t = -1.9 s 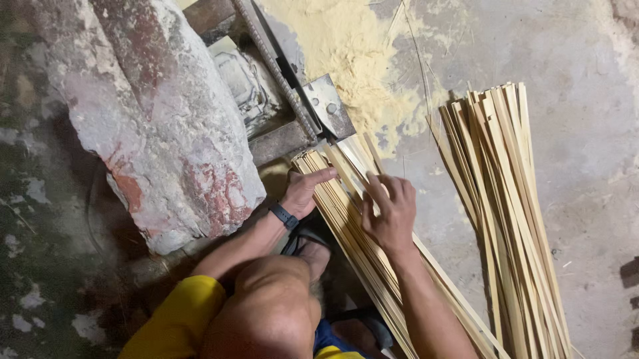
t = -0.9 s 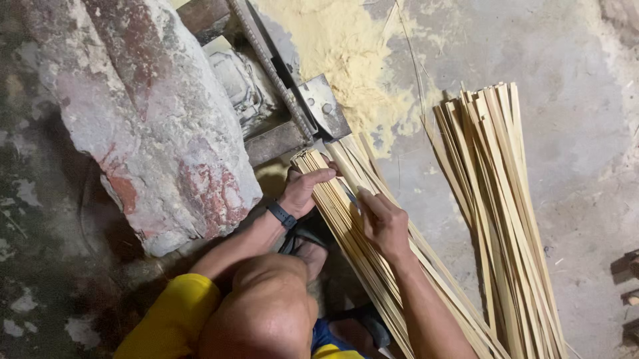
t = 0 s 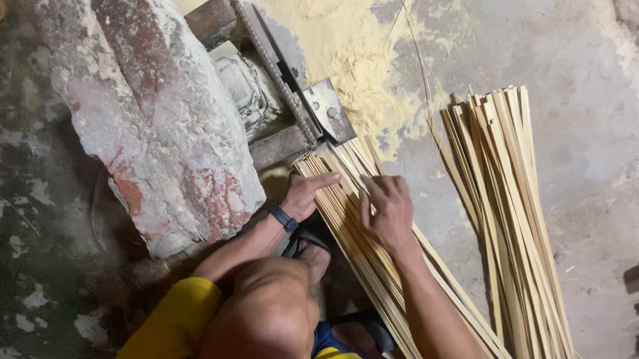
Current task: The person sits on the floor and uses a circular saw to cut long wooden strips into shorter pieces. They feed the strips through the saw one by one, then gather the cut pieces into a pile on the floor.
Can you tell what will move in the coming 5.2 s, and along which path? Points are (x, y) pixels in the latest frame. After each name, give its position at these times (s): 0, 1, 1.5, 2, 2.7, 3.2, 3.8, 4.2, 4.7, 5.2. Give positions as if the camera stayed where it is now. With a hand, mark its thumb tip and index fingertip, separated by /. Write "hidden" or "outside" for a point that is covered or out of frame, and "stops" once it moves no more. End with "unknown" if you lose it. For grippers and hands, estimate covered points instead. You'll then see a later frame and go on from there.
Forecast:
thin greenish wooden strip: hidden hidden hidden hidden hidden (402, 235) (432, 257) stops
left hand: (334, 178)/(336, 173) (334, 175)/(337, 166) (332, 176)/(335, 171) (331, 177)/(335, 171) (331, 178)/(333, 175) (321, 181)/(326, 165) (327, 178)/(331, 163) (329, 183)/(340, 173) (314, 179)/(331, 170) (326, 182)/(330, 179)
right hand: (364, 190)/(365, 177) (363, 200)/(365, 185) (348, 185)/(347, 161) (362, 202)/(364, 184) (363, 190)/(367, 177) (358, 185)/(354, 170) (362, 205)/(368, 183) (357, 215)/(358, 201) (368, 231)/(367, 210) (360, 213)/(359, 197)

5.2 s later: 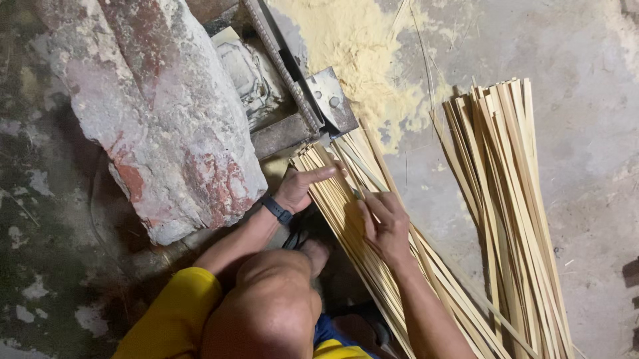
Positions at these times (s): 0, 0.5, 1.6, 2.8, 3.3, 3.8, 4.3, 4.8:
left hand: (328, 172)/(332, 169) (330, 168)/(332, 153) (330, 164)/(336, 158) (332, 160)/(337, 154) (334, 163)/(337, 159) (331, 165)/(332, 154) (338, 160)/(345, 158) (332, 166)/(334, 163)
right hand: (363, 202)/(362, 187) (346, 174)/(344, 146) (366, 193)/(364, 175) (362, 187)/(361, 168) (373, 187)/(370, 167) (352, 172)/(349, 149) (370, 193)/(369, 178) (357, 175)/(353, 157)

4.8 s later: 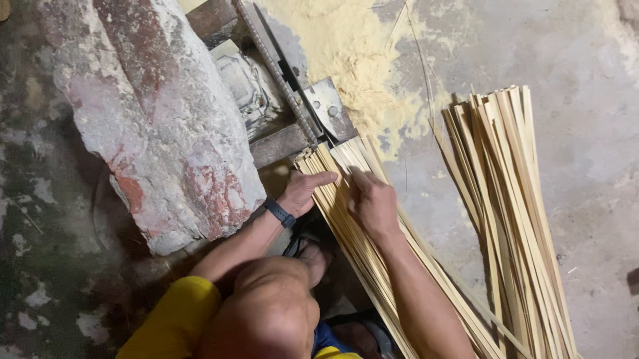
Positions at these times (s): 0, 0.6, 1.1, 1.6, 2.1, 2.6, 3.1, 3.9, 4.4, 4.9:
right hand: (356, 185)/(352, 167) (360, 189)/(358, 173) (369, 201)/(368, 183) (354, 184)/(349, 163) (366, 206)/(367, 188) (354, 187)/(351, 164) (354, 185)/(349, 161) (354, 186)/(348, 164) (365, 207)/(365, 195) (340, 177)/(342, 157)

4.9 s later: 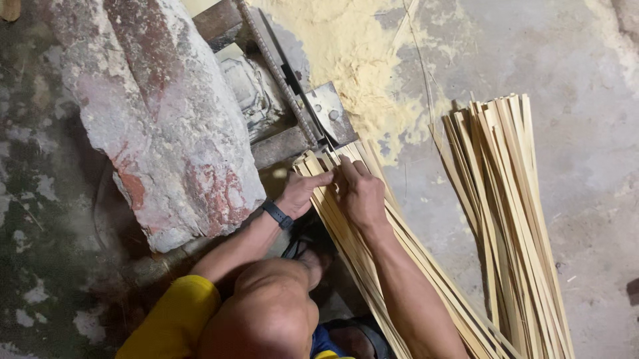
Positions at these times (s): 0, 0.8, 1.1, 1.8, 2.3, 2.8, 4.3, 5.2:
bundle of thin wooden strips: (357, 255) (359, 258) (360, 259) (362, 266) (366, 267) (359, 265) (360, 257) (360, 255)
right hand: (339, 180)/(342, 160) (346, 191)/(345, 161) (352, 208)/(357, 188) (342, 187)/(345, 178) (374, 211)/(373, 220) (365, 214)/(365, 196) (352, 195)/(346, 168) (345, 180)/(344, 163)

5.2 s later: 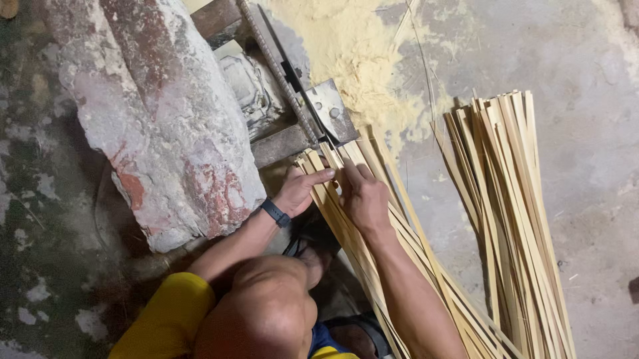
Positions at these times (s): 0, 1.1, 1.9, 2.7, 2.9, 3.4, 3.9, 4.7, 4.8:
right hand: (346, 179)/(345, 163) (359, 209)/(359, 194) (367, 199)/(365, 182) (355, 192)/(349, 170) (369, 204)/(372, 189) (355, 195)/(352, 185) (340, 171)/(340, 161) (358, 191)/(354, 179) (353, 180)/(348, 168)

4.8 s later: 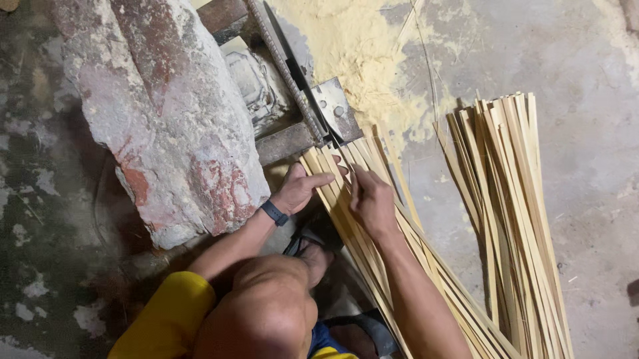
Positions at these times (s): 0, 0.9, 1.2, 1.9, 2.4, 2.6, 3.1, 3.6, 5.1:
thin tan wooden strip: hidden hidden (395, 246) (435, 235) stops
left hand: (329, 177)/(333, 164) (333, 175)/(335, 166) (336, 177)/(332, 178) (332, 174)/(336, 161) (338, 173)/(339, 165) stops
right hand: (357, 180)/(352, 167) (354, 188)/(350, 159) (369, 200)/(368, 178) (352, 178)/(351, 161) (364, 205)/(364, 189) (355, 194)/(355, 170) (367, 210)/(368, 194) (356, 192)/(353, 173) (348, 176)/(346, 168)

